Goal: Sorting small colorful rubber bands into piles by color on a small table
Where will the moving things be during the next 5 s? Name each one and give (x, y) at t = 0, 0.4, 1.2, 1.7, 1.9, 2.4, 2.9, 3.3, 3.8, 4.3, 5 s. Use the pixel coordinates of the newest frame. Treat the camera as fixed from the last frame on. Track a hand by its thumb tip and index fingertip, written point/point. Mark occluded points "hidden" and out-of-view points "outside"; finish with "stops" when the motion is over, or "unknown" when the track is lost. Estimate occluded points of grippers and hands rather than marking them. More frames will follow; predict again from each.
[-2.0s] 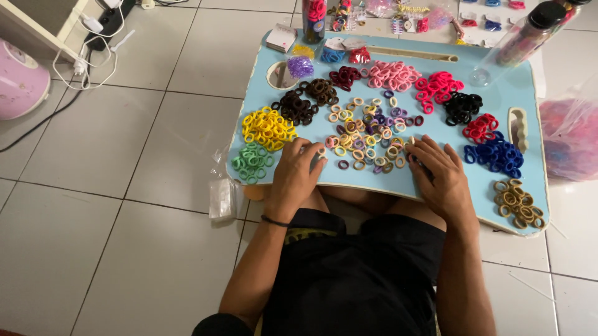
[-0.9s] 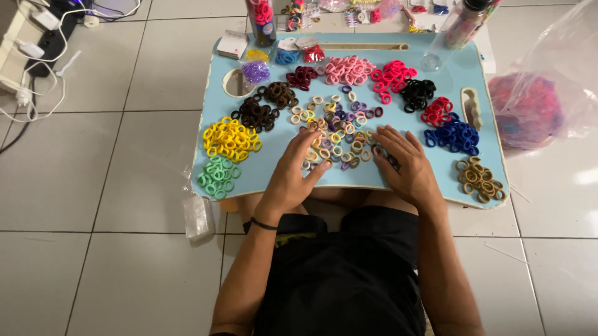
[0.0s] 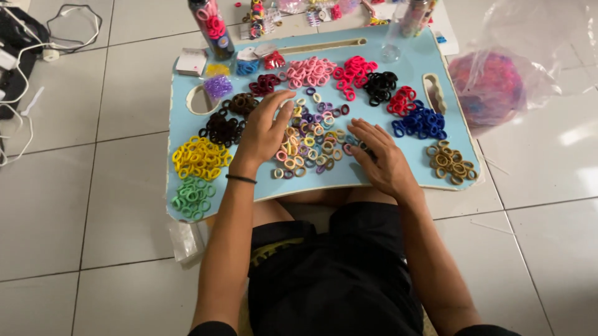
tan rubber band: hidden hidden hidden hidden hidden (334, 164) (377, 141) (434, 147) hidden hidden hidden
left hand: (293, 107)/(298, 94) (327, 112)/(330, 99) (273, 147)/(276, 134) (278, 153)/(281, 140) (300, 172)/(296, 162) (300, 171)/(298, 168) (292, 162)/(291, 161) (284, 157)/(283, 156) (289, 162)/(289, 160) (289, 170)/(288, 169) (285, 167)/(285, 163)
right hand: (351, 150)/(348, 127) (350, 151)/(350, 128) (399, 138)/(388, 131) (378, 146)/(372, 143) (369, 149)/(366, 143) (331, 166)/(333, 164) (376, 145)/(378, 143) (418, 138)/(419, 135) (387, 170)/(393, 153) (330, 168)/(327, 160) (373, 156)/(379, 153)

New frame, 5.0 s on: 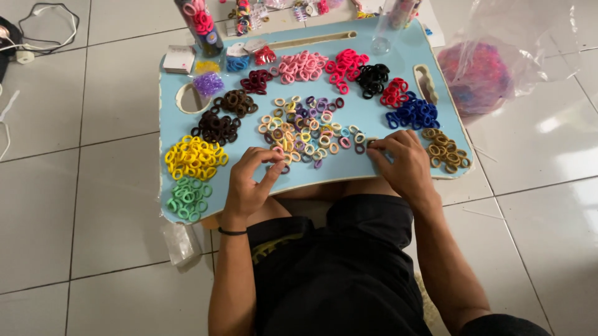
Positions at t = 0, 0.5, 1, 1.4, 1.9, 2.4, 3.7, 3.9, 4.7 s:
pink rubber band: (372, 149) (371, 148) (371, 148) (371, 148) (371, 148) (371, 148) (371, 148) (371, 148) (348, 139)
light blue rubber band: hidden hidden hidden (345, 132) (345, 132) (345, 132) (367, 118) (352, 119) (352, 119)
dark brown rubber band: (371, 144) (292, 169) (243, 102) hidden hidden hidden hidden hidden hidden
left hand: (282, 163)/(282, 160) (289, 172)/(287, 159) (245, 102)/(239, 101) (260, 116)/(260, 111) (305, 139)/(307, 129) (304, 138)/(306, 134) (274, 144)/(275, 138) (272, 144)/(274, 137) (268, 142)/(268, 136)
right hand: (368, 149)/(373, 146) (304, 172)/(302, 165) (331, 158)/(331, 148) (381, 145)/(379, 139) (382, 149)/(380, 143) (376, 142)/(375, 137) (366, 124)/(369, 120) (369, 123)/(374, 119) (344, 143)/(345, 137)

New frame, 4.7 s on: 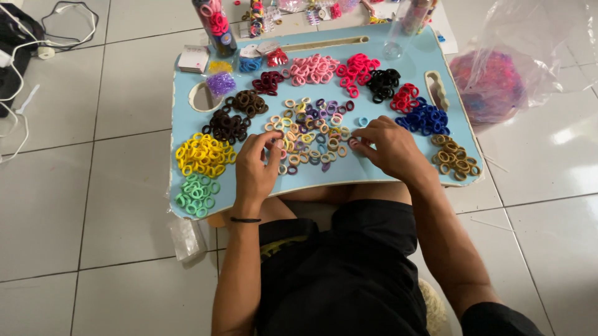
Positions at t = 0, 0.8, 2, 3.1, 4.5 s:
pink rubber band: (358, 141) (311, 68) (312, 88) stops
maroon rubber band: (353, 142) (311, 65) (312, 63) (259, 90) hidden
left hand: (279, 141)/(279, 135) (276, 145)/(278, 138) (276, 145)/(278, 139) (277, 147)/(277, 142) (265, 150)/(259, 147)
right hand: (354, 145)/(356, 139) (311, 72)/(312, 67) (320, 60)/(315, 57) (266, 102)/(260, 91) (397, 141)/(395, 140)

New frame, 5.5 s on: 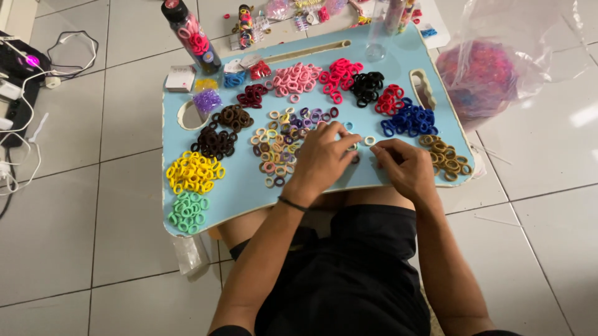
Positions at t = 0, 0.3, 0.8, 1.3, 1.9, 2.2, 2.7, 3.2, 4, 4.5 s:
dark red rubber band: hidden hidden hidden hidden hidden hidden (329, 110) (331, 112) (293, 70) hidden
left hand: (354, 153)/(357, 142) (355, 146)/(355, 140) (301, 131)/(302, 127) (262, 154)/(262, 150) (269, 167)/(264, 163) (274, 157)/(269, 156) (325, 118)/(326, 116) (326, 127)/(328, 118) (299, 81)/(297, 77) (294, 106)/(295, 95)

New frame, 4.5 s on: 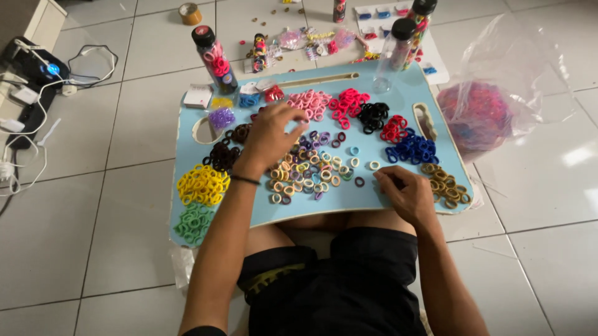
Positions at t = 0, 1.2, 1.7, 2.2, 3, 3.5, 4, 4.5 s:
left hand: (304, 130)/(306, 121) (299, 107)/(295, 105) (296, 155)/(296, 147) (304, 162)/(303, 156) (304, 158)/(301, 156) (267, 173)/(267, 164) (260, 176)/(260, 168) (263, 176)/(262, 169)
right hand: (377, 176)/(376, 175) (377, 177)/(377, 176) (376, 176)/(377, 175) (376, 176)/(376, 176) (375, 176)/(376, 176) (374, 177)/(374, 176) (328, 166)/(326, 158) (344, 163)/(339, 157)

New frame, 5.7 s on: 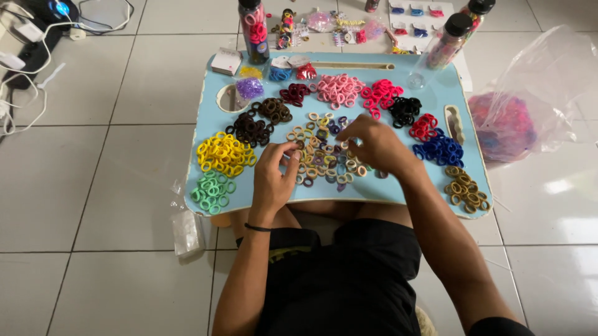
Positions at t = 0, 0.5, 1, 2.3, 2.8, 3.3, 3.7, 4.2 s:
right hand: (347, 143)/(339, 138) (334, 152)/(333, 145) (371, 127)/(366, 120) (331, 136)/(318, 120) (352, 134)/(345, 130) (324, 139)/(321, 134) (326, 137)/(331, 136) (322, 144)/(318, 146)

